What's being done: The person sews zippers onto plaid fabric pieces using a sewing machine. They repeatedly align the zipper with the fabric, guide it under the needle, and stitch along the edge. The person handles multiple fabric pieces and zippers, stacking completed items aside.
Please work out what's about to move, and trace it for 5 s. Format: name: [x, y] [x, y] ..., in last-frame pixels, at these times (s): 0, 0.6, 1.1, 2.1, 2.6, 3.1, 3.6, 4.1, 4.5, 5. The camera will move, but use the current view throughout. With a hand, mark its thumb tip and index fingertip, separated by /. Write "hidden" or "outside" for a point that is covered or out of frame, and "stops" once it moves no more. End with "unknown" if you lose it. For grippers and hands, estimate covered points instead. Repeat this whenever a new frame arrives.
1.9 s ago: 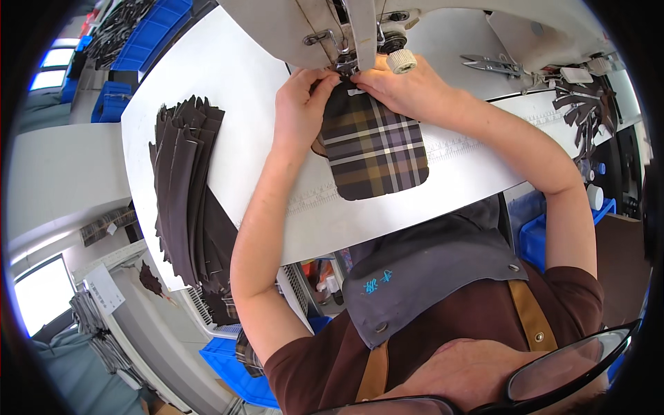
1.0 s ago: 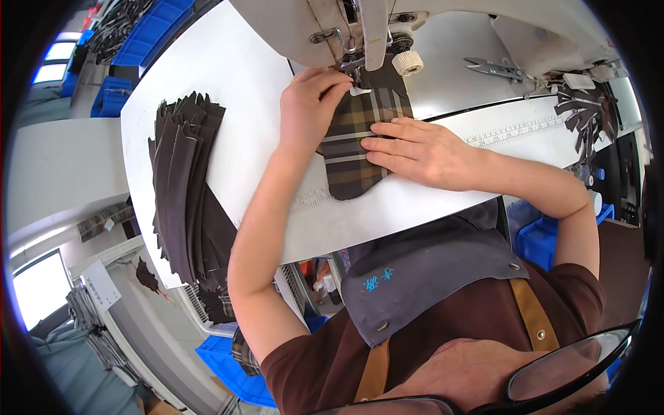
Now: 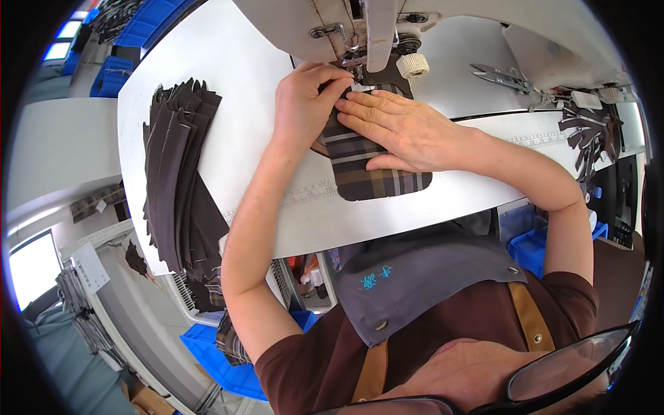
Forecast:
plaid panel with dark lining and sewn zipper: [368, 140] [374, 136] [371, 126] [370, 122] [369, 115] [314, 88] [311, 165] [317, 173] [321, 152] [225, 362]
metal thread snips: [498, 76] [498, 76] [498, 76] [498, 76] [498, 76] [513, 61] [381, 174] [397, 114] [489, 80] [489, 80]
left hand: [343, 79]/[345, 73] [335, 93]/[350, 82] [324, 83]/[345, 73] [324, 81]/[339, 69] [318, 76]/[326, 62] [332, 117]/[335, 110] [346, 234]/[348, 230] [318, 245]/[330, 222] [276, 101]/[285, 107] [193, 380]/[186, 369]
right hand: [368, 165]/[343, 114] [393, 94]/[369, 80] [394, 85]/[373, 73] [377, 98]/[369, 65] [421, 86]/[410, 49] [516, 73]/[514, 64] [400, 170]/[400, 155] [404, 122]/[407, 105] [387, 235]/[357, 216] [489, 72]/[473, 55]

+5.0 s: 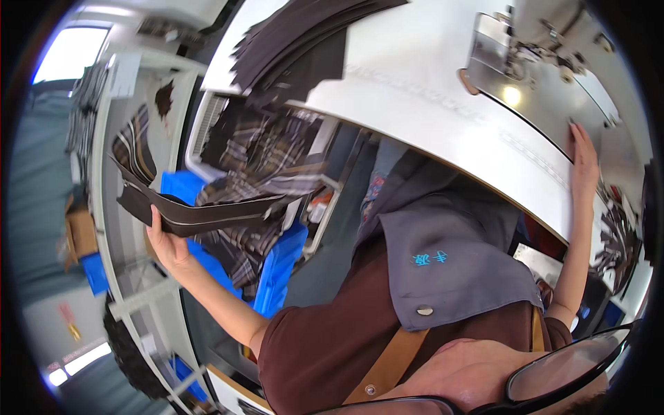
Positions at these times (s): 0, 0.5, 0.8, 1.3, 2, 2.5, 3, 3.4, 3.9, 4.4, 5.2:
plaid panel with dark lining and sewn zipper: [197, 216] [218, 222] [218, 222] hidden hidden hidden hidden hidden hidden hidden hidden
plaid panel with open slot: hidden hidden [279, 162] [405, 107] [472, 84] [460, 102] [494, 112] [501, 118] [501, 119] [499, 121] [488, 110]
left hand: [152, 209]/[153, 195] [283, 162]/[276, 157] [271, 157]/[268, 155] [404, 27]/[416, 12] [435, 15]/[446, 5] [485, 85]/[494, 70] [484, 79]/[485, 66] [494, 97]/[484, 85] [492, 102]/[499, 79] [490, 92]/[495, 79] [479, 80]/[485, 71]
right hand: [578, 143]/[575, 125] [582, 140]/[580, 125] [582, 139]/[582, 125] [542, 163]/[547, 119] [507, 144]/[510, 113] [488, 147]/[481, 129] [524, 113]/[523, 99] [509, 83]/[514, 83] [564, 92]/[561, 94] [551, 83]/[542, 83] [615, 236]/[620, 229]

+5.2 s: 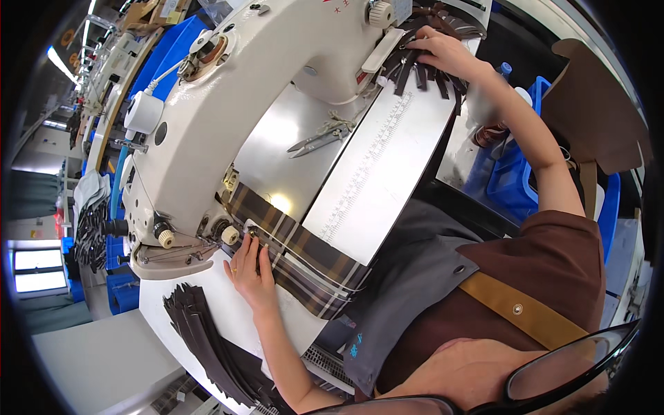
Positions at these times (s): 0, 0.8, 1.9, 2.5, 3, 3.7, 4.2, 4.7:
plaid panel with open slot: [290, 249] [279, 254] [296, 267] [292, 273] [292, 272] [292, 271] [281, 254] [282, 256]
brown zipper with metal teeth: [417, 57] [340, 242] [310, 248] [306, 256] [307, 255] [306, 253] [307, 240] [308, 245]
left hand: [264, 250]/[256, 240] [354, 271]/[370, 265] [270, 243]/[260, 233] [263, 247]/[257, 236] [266, 248]/[261, 234] [268, 243]/[260, 230] [222, 322]/[208, 317] [210, 343]/[205, 343]
right hand: [420, 51]/[410, 42] [345, 209]/[317, 211] [286, 209]/[269, 217] [282, 230]/[269, 233] [284, 227]/[268, 228] [286, 231]/[266, 225] [285, 220]/[264, 218] [282, 223]/[263, 219]

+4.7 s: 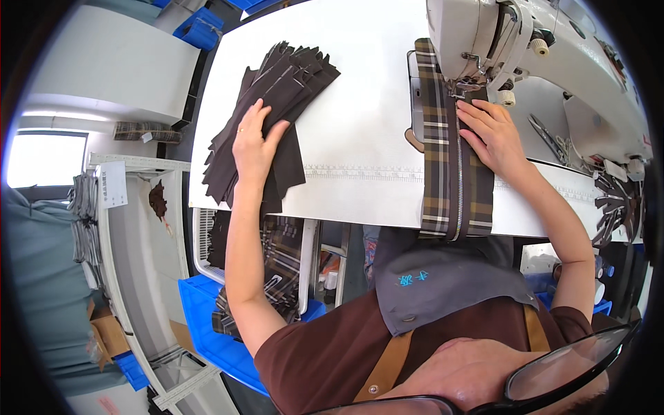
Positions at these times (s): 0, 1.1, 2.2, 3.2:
plaid panel with open slot: [440, 145] [439, 152] [480, 186] [480, 185]
dark brown fabric strip: [272, 109] [281, 115] [430, 172] [426, 169]
left hand: [271, 115]/[266, 111] [285, 140]/[285, 130] [432, 130]/[453, 111] [429, 130]/[449, 111]

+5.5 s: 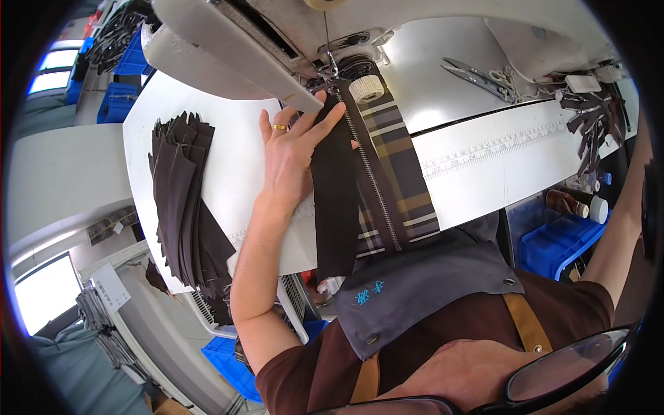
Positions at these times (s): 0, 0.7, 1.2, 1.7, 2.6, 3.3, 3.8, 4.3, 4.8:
plaid panel with open slot: [399, 166] [400, 161] [403, 163] [406, 161] [405, 160] [393, 137] [401, 158] stops
brown zipper with metal teeth: [370, 171] [372, 169] [375, 167] [378, 168] [377, 170] [375, 165] [379, 175] [378, 174] [387, 174]
dark brown fabric strip: [334, 187] [338, 188] [343, 183] [345, 183] [345, 184] [352, 166] [352, 183] stops
left hand: [347, 145]/[342, 106] [350, 142]/[344, 105] [350, 142]/[347, 103] [352, 142]/[349, 104] [342, 143]/[347, 106] [353, 221]/[367, 187] [359, 240]/[367, 217] [354, 233]/[371, 211] [360, 235]/[370, 214]

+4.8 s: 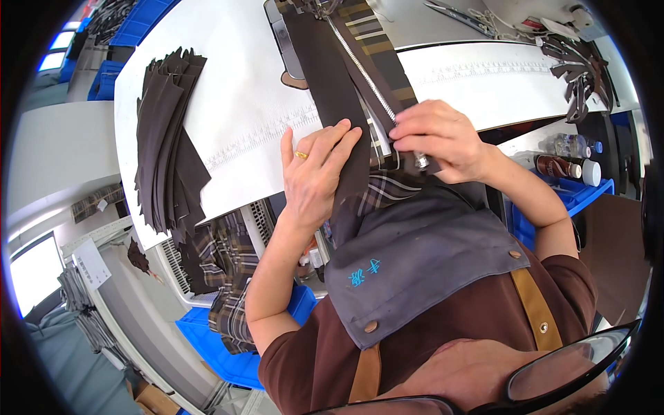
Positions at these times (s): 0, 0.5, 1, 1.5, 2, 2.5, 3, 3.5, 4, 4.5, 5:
brown zipper with metal teeth: [373, 88] [375, 91] [376, 94] [377, 97] [373, 94] [372, 93] [367, 98] [362, 90] [363, 96] [361, 91] [360, 88]
left hand: [346, 160]/[356, 133] [356, 162]/[364, 143] [359, 164]/[365, 144] [357, 172]/[365, 142] [355, 168]/[364, 142] [354, 164]/[361, 140] [361, 170]/[363, 139] [357, 176]/[367, 143] [328, 42]/[340, 27] [338, 72]/[331, 45] [333, 72]/[324, 46]
right hand: [420, 150]/[399, 144] [413, 162]/[386, 153] [415, 161]/[387, 154] [419, 166]/[406, 158] [416, 174]/[404, 165] [416, 171]/[402, 163] [405, 178]/[390, 167] [408, 168]/[389, 148] [400, 167]/[382, 143] [405, 171]/[385, 152] [399, 164]/[382, 144]

